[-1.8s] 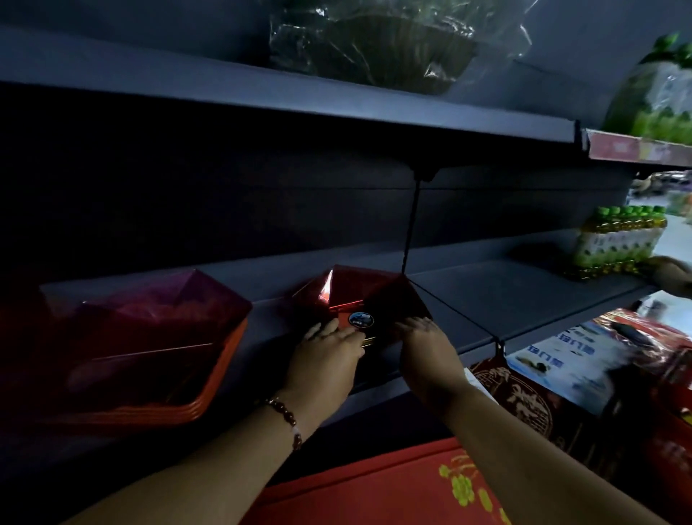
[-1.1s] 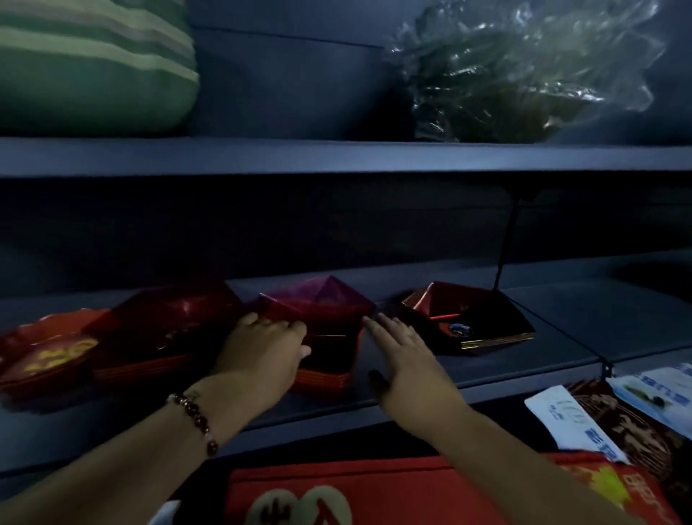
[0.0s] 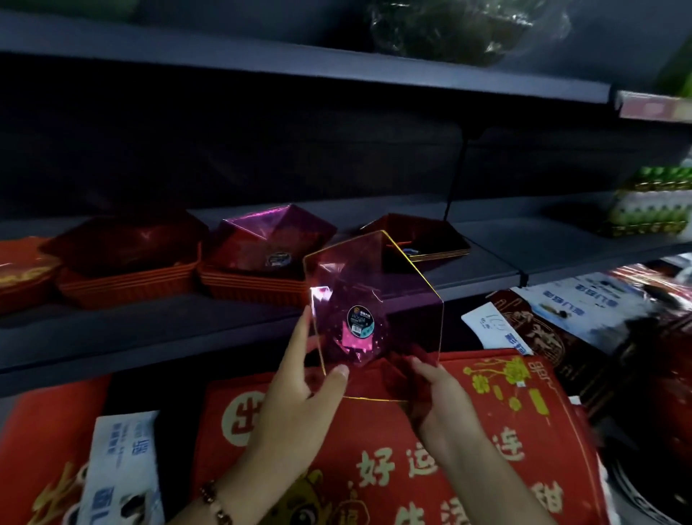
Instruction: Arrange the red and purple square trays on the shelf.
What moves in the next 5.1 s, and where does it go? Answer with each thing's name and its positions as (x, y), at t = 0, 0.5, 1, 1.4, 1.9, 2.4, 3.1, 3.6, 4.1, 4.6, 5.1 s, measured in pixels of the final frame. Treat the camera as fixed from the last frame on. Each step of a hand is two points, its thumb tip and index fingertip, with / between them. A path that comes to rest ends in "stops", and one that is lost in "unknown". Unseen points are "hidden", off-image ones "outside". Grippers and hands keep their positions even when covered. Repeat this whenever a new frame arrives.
translucent purple faceted tray with pink label: (370, 317) (367, 318) (414, 267) (427, 212) (416, 240) stops
translucent purple faceted tray: (269, 242) (269, 242) (269, 242) (269, 242) (269, 242) (269, 242) (273, 239) (357, 315) (370, 318) (369, 319) (393, 323)
left hand: (350, 362)/(319, 296) (337, 371)/(315, 322) (423, 311)/(425, 292) (410, 256)/(420, 254) (417, 267)/(420, 236) (310, 278)/(304, 244) (269, 238)/(267, 245) (366, 396)/(343, 319) (401, 428)/(348, 339) (359, 411)/(340, 357) (377, 421)/(373, 384)
right hand: (402, 363)/(398, 350) (371, 407)/(372, 349) (465, 309)/(438, 305) (463, 264)/(445, 248) (436, 273)/(437, 231) (336, 295)/(329, 244) (318, 289)/(318, 280) (395, 368)/(387, 349) (393, 400)/(385, 395) (428, 369)/(418, 350) (398, 424)/(392, 361)

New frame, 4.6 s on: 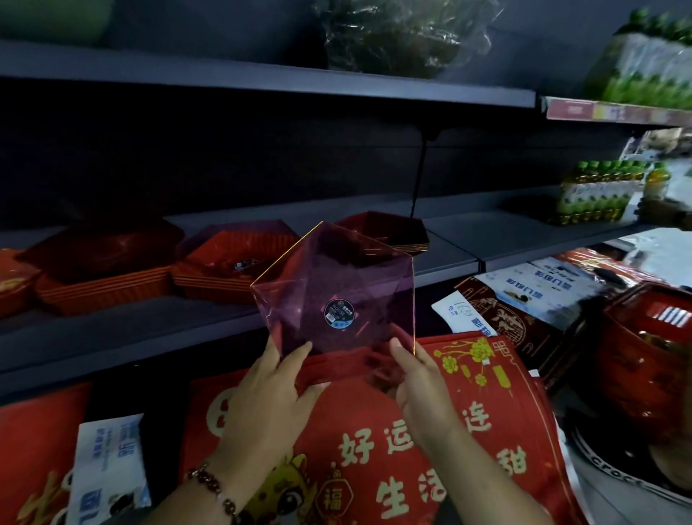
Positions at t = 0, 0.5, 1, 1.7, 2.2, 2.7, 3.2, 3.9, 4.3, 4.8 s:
translucent purple faceted tray: (337, 303) (358, 304) (394, 251) (381, 227) (381, 236) stops
translucent purple faceted tray: (237, 250) (237, 250) (237, 250) (237, 250) (237, 250) (260, 249) (306, 273) (335, 329) (306, 334) (311, 296)
left hand: (330, 381)/(312, 337) (343, 385)/(340, 357) (367, 293)/(369, 281) (365, 259)/(374, 240) (321, 282)/(322, 241) (252, 259)/(261, 262) (296, 320)/(230, 253) (322, 371)/(275, 306) (271, 390)/(273, 351) (276, 344)/(278, 307)
right hand: (387, 340)/(379, 325) (363, 389)/(357, 337) (417, 295)/(400, 293) (395, 258)/(402, 259) (366, 280)/(363, 240) (283, 259)/(282, 250) (356, 313)/(357, 288) (377, 390)/(374, 364) (355, 366)/(373, 317) (361, 357)/(347, 339)

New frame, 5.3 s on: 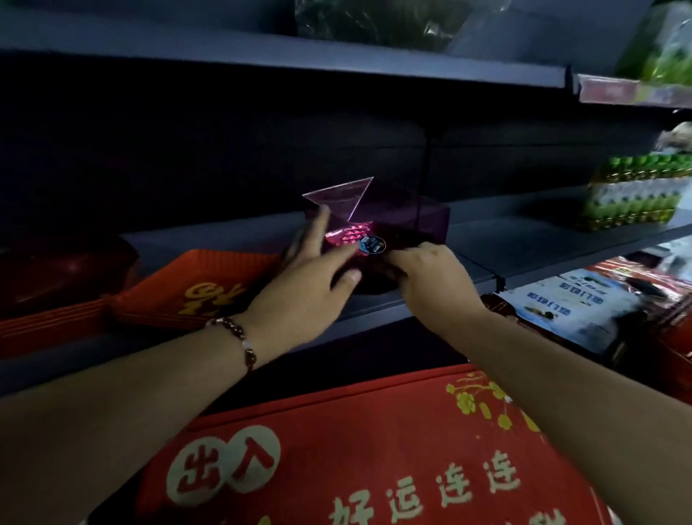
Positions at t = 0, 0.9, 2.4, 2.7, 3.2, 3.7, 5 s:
translucent purple faceted tray: (375, 225) (359, 257) (359, 257) (359, 257) (359, 257) (359, 257) hidden
translucent red faceted tray: (59, 276) (59, 276) (65, 272) (35, 256) (172, 309) (248, 341) (358, 255)
left hand: (358, 267)/(359, 229) (328, 303)/(336, 254) outside outside (72, 405)/(89, 335) (160, 444)/(98, 356) (350, 278)/(350, 261)
right hand: (405, 271)/(387, 273) (358, 295)/(355, 243) (75, 326)/(85, 298) (106, 306)/(125, 298) (233, 373)/(221, 367) (297, 437)/(301, 386) (387, 280)/(371, 260)

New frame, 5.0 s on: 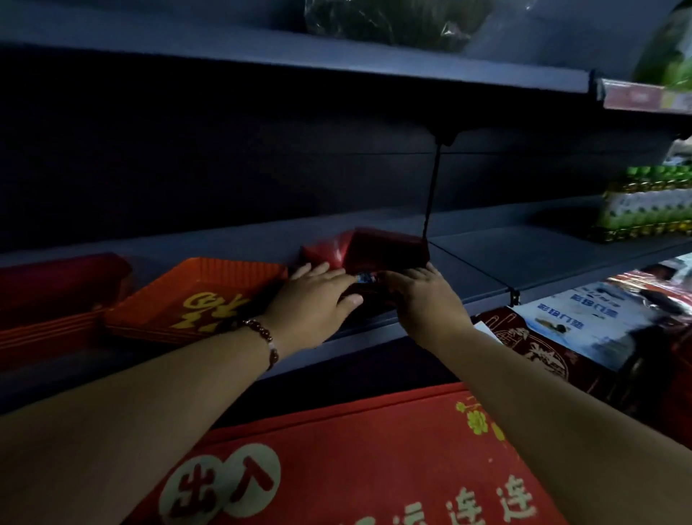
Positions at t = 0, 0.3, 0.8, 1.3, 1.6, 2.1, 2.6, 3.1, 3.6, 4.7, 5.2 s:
translucent purple faceted tray with pink label: (56, 290) (56, 290) (56, 290) (37, 291) outside (154, 306) (282, 346) (299, 327) (344, 332) (362, 245) (363, 265)
left hand: (359, 291)/(358, 272) (336, 314)/(333, 263) (45, 325)/(30, 270) outside outside (59, 404)/(82, 391) (214, 462)/(152, 345) (231, 444)/(175, 349) (325, 455)/(330, 438) (337, 278)/(339, 270) (243, 314)/(239, 263)
right hand: (397, 293)/(380, 272) (364, 310)/(368, 258) (128, 341)/(133, 277) (33, 350)/(49, 286) (90, 326)/(118, 271) (252, 331)/(238, 331) (328, 452)/(319, 411) (368, 423)/(379, 363) (418, 425)/(427, 379) (403, 298)/(375, 279) (299, 323)/(290, 261)

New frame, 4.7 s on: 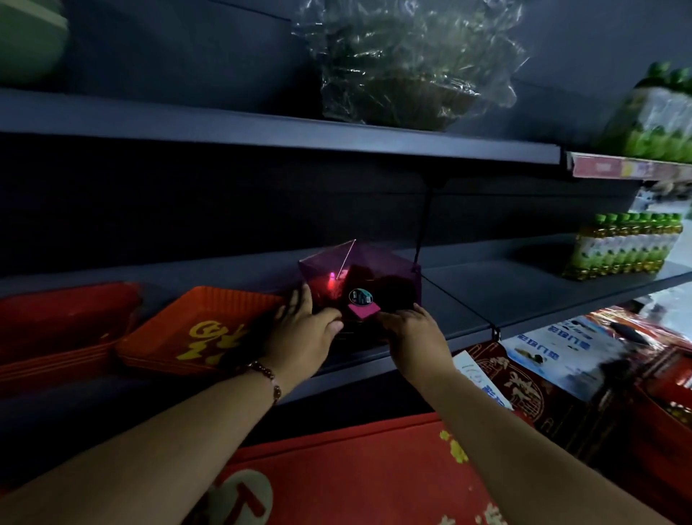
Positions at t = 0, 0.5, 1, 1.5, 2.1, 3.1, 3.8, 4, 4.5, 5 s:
translucent purple faceted tray with pink label: (360, 284) (360, 302) (360, 302) (360, 302) (360, 302) (360, 302) hidden hidden hidden hidden
translucent purple faceted tray: (63, 319) (63, 319) (28, 328) (131, 363) (226, 411) (300, 395) (363, 289) (365, 297) stops
left hand: (338, 318)/(339, 308) (254, 352)/(251, 303) outside outside/(36, 463) outside/(107, 459) (289, 524)/(286, 430) (339, 316)/(348, 319) (337, 338)/(340, 303) (108, 415)/(115, 355) (123, 392)/(131, 339)
right hand: (397, 338)/(372, 319) (303, 360)/(297, 302) (95, 404)/(92, 341) (200, 414)/(189, 396) (279, 520)/(287, 457) (338, 493)/(305, 474) (384, 333)/(367, 312) (373, 339)/(373, 301) (205, 423)/(195, 352) (216, 383)/(218, 361)

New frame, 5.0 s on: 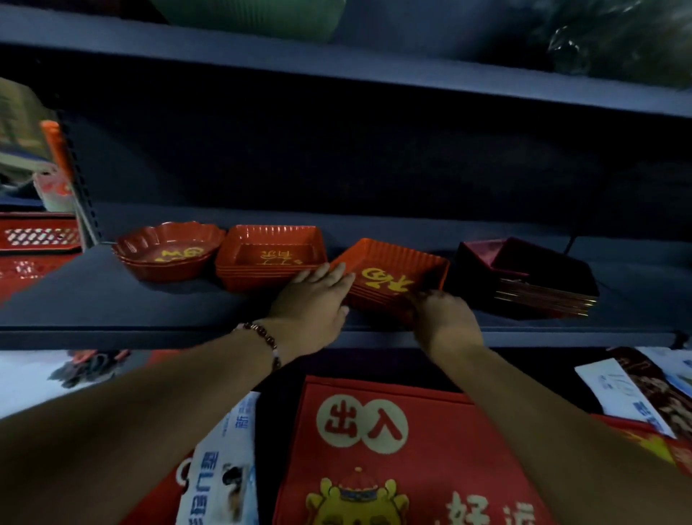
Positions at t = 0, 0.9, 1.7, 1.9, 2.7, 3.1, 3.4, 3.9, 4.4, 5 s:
red square tray with large gold character: (387, 275) (427, 283) (294, 279) (281, 270) (268, 247) stops
red square tray with four gold characters: hidden (414, 293) (414, 293) (414, 293) (414, 293) (414, 293) (407, 288) (414, 282) (348, 296) (348, 296)
left hand: (350, 297)/(354, 260) (402, 251)/(407, 249) (250, 290)/(237, 252) (251, 294)/(230, 258) (237, 267)/(231, 266) (327, 286)/(324, 257) (409, 319)/(410, 307) (408, 297)/(407, 290) (321, 318)/(271, 235) (306, 323)/(281, 254)
right hand: (409, 310)/(405, 295) (489, 284)/(480, 281) (329, 341)/(315, 313) (326, 329)/(312, 315) (291, 278)/(290, 259) (342, 295)/(347, 255) (451, 338)/(455, 291) (482, 287)/(470, 294) (422, 342)/(431, 315) (413, 354)/(418, 323)

